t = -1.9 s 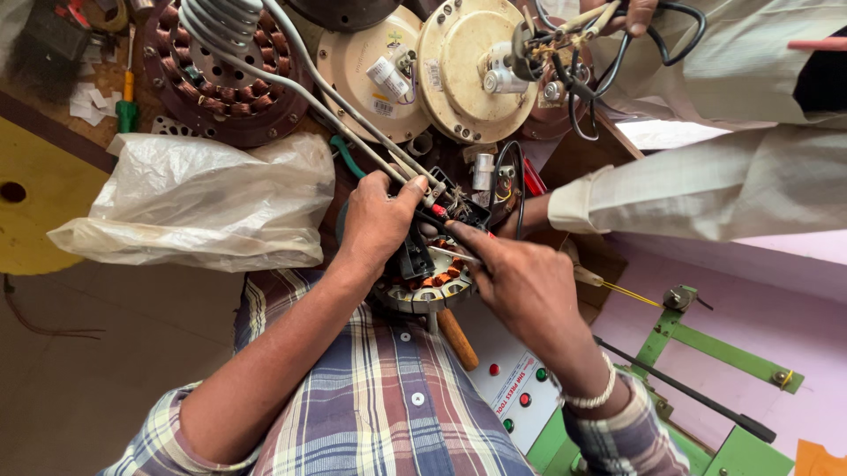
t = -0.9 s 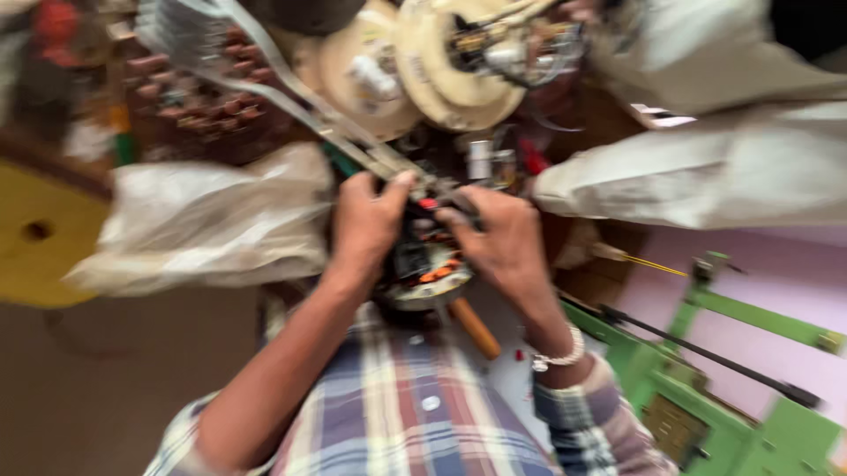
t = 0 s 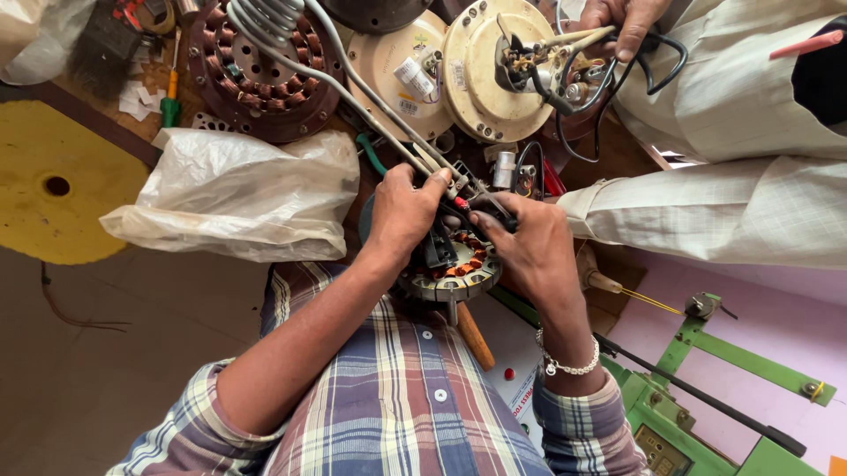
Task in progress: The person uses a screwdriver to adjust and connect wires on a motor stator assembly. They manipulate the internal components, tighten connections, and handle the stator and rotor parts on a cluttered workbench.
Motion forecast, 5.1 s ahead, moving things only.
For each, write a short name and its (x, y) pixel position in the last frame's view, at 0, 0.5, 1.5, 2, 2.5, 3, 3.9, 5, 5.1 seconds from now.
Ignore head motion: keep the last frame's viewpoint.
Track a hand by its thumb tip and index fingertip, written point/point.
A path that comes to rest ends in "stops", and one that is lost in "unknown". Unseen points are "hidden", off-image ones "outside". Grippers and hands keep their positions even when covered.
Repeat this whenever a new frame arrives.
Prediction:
green-handled screwdriver: (495, 212) (580, 211) (529, 253) (522, 227) (520, 239) (509, 237) (488, 227) stops
coiled immersion heater: (360, 106) (362, 102) (354, 94) stops
right hand: (475, 216)/(481, 200) (567, 182)/(563, 171) (512, 246)/(506, 222) (541, 232)/(531, 222) (516, 242)/(516, 222) (502, 246)/(508, 223) (494, 245)/(502, 225) stops

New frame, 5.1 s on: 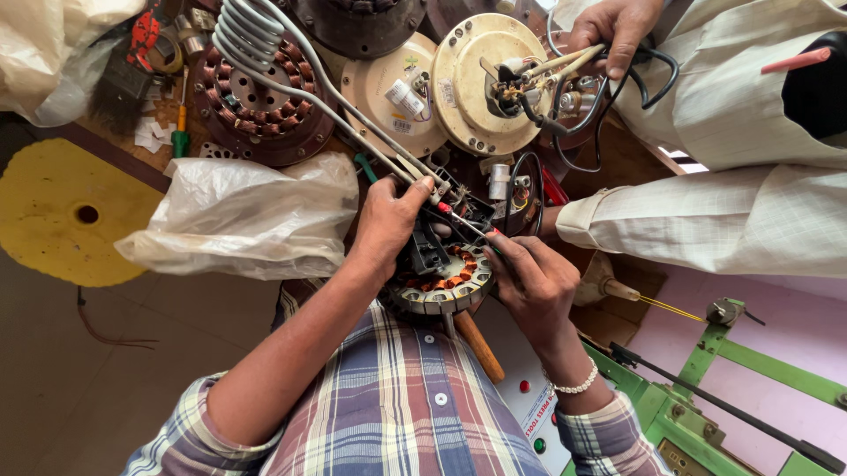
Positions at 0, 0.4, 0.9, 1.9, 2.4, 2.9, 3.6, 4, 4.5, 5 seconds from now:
green-handled screwdriver: (482, 235) (488, 237) (524, 228) (483, 199) (465, 206) (587, 209) (499, 237) (502, 238) (492, 241) (487, 242)
right hand: (489, 249)/(494, 232) (494, 242)/(493, 234) (482, 228)/(511, 216) (462, 202)/(465, 193) (452, 214)/(462, 202) (595, 178)/(591, 165) (516, 250)/(509, 225) (513, 250)/(508, 226) (503, 254)/(500, 232) (502, 259)/(499, 237)

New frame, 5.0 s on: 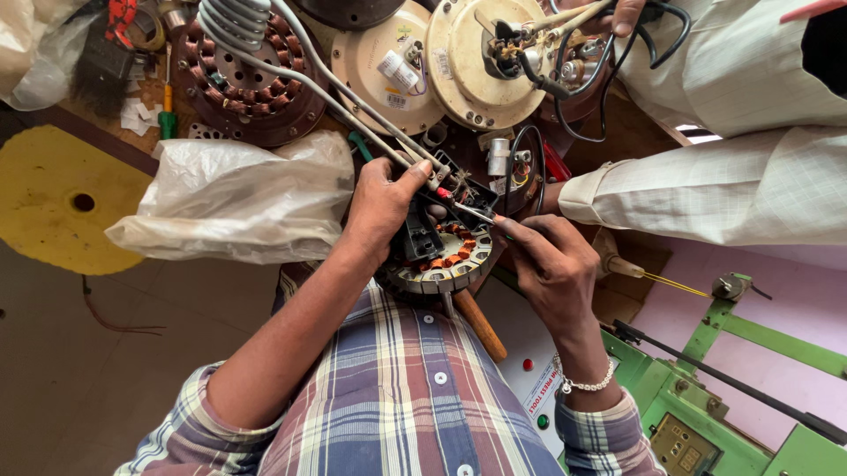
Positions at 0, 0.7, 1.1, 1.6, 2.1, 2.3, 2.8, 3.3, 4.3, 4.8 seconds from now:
green-handled screwdriver: (487, 219) (487, 223) (484, 218) (485, 220) (502, 230) (497, 235) (482, 230) (567, 274) (582, 210) (465, 107)
black plastic heater handle cover: (420, 237) (413, 234) (413, 233) (413, 232) (413, 230) (414, 229) (413, 228) (416, 233) (418, 215) (419, 211)
coiled immersion heater: (331, 87) (326, 89) (330, 93) (330, 89) (327, 86) (327, 87) (324, 84) (331, 86) (343, 74) (340, 74)
left hand: (425, 162)/(432, 171) (420, 157)/(425, 166) (422, 158)/(425, 166) (422, 156)/(426, 164) (422, 157)/(425, 164) (421, 156)/(425, 166) (420, 156)/(425, 161) (425, 156)/(429, 161) (431, 147)/(441, 155) (434, 143)/(439, 151)
right hand: (503, 237)/(500, 214) (494, 235)/(493, 211) (495, 237)/(496, 210) (491, 233)/(492, 210) (488, 234)/(493, 211) (490, 240)/(497, 217) (477, 238)/(483, 221) (587, 269)/(560, 265) (611, 207)/(571, 197) (456, 104)/(432, 119)

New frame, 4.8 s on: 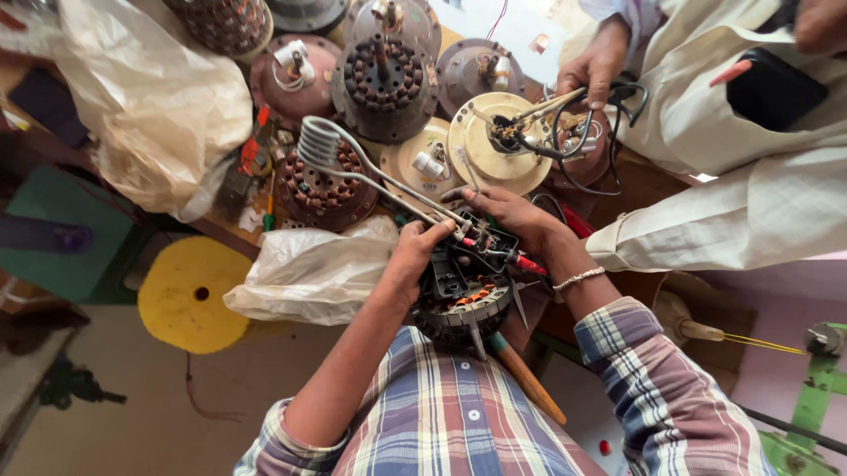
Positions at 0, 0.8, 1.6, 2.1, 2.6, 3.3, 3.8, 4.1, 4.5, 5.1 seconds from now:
green-handled screwdriver: (474, 192) (492, 197) (601, 349) (628, 338) (634, 357) (641, 380) (555, 435) (478, 418) (428, 375) (423, 314)
small translucent white plastic bag: (315, 275) (315, 275) (315, 275) (315, 275) (315, 275) (315, 275) (315, 275) (333, 261) (322, 275) (310, 287)
black plastic heater handle cover: (446, 275) (443, 269) (453, 269) (446, 273) (450, 273) (435, 278) (383, 266) (400, 264) (395, 277) (359, 299)
flat beige strip: (421, 212) (418, 203) (443, 210) (437, 209) (433, 213) (622, 336) (518, 437) (450, 392) (407, 344) (402, 291)
coiled immersion heater: (381, 182) (381, 178) (412, 188) (404, 191) (395, 189) (401, 188) (409, 189) stops
left hand: (451, 221)/(458, 227) (451, 217)/(453, 214) (460, 221)/(462, 223) (452, 222)/(454, 223) (449, 222)/(452, 218) (433, 229)/(444, 225) (376, 229)/(382, 229) (400, 232)/(406, 228) (414, 240)/(402, 236) (364, 282)/(362, 257)
right hand: (465, 191)/(451, 204) (471, 209)/(459, 198) (593, 327)/(594, 311) (590, 322)/(581, 323) (458, 236)/(476, 228) (622, 354)/(620, 358) (534, 447)/(535, 443) (452, 408)/(452, 413) (406, 362)/(408, 368) (403, 302)/(408, 303)

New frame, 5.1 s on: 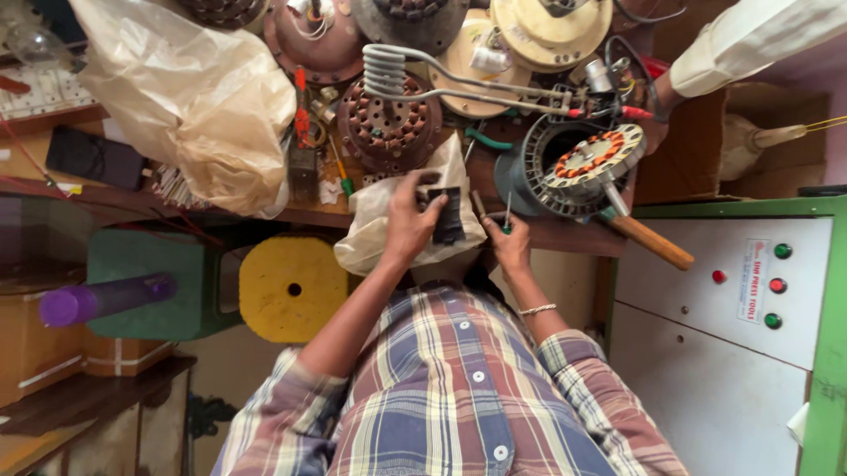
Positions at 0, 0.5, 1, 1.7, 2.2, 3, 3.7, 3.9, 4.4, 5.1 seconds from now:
green-handled screwdriver: (507, 222) (502, 218) (473, 219) (440, 188) (448, 184) (480, 215) (503, 224) (486, 206) (473, 184) (524, 230)
small translucent white plastic bag: (394, 218) (414, 221) (393, 226) (375, 214) (396, 210) (171, 322) (222, 328) (234, 323) (257, 344) (300, 330)
black plastic heater handle cover: (446, 214) (430, 240) (413, 241) (395, 269) (431, 256) (135, 390) (235, 304) (247, 307) (300, 338) (450, 192)
flat beige strip: (479, 206) (465, 201) (450, 196) (458, 161) (467, 155) (465, 174) (488, 206) (471, 189) (470, 169) hidden
left hand: (445, 197)/(437, 171) (439, 220)/(429, 178) (427, 222)/(415, 198) (409, 248)/(405, 241) (443, 231)/(415, 188) (179, 349)/(172, 329) (239, 286)/(221, 284) (256, 289)/(233, 282) (312, 323)/(302, 322) (448, 195)/(438, 177)
right hand: (484, 216)/(488, 216) (485, 205)/(490, 208) (458, 209)/(461, 211) (428, 194)/(432, 194) (437, 190)/(439, 181) (468, 191)/(471, 193) (488, 218)/(491, 220) (473, 203)/(477, 205) (459, 183)/(465, 186) (510, 228)/(520, 211)

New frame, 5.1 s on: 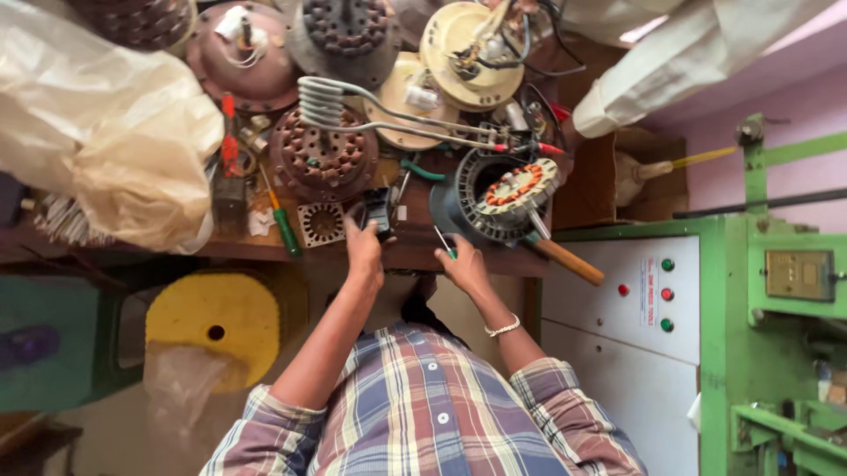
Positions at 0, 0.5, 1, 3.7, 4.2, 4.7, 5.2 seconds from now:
green-handled screwdriver: (447, 247) (464, 216) (464, 216) (464, 216) hidden hidden hidden
black plastic heater handle cover: (376, 214) (347, 200) stops
copper-wound stator with shaft: (519, 188) (519, 188) (519, 188) (519, 188) (466, 184) (440, 196) (448, 194)
left hand: (374, 217)/(363, 200) (384, 238)/(372, 234) (440, 257)/(446, 259) (398, 256)/(394, 252) (485, 198)/(495, 160) (461, 220)/(470, 173) (485, 205)/(489, 158)
right hand: (435, 246)/(443, 229) (467, 264)/(464, 258) (533, 340)/(542, 349) (502, 281)/(499, 287) (487, 282)/(485, 287) (496, 301)/(492, 305) (503, 303)/(497, 303)

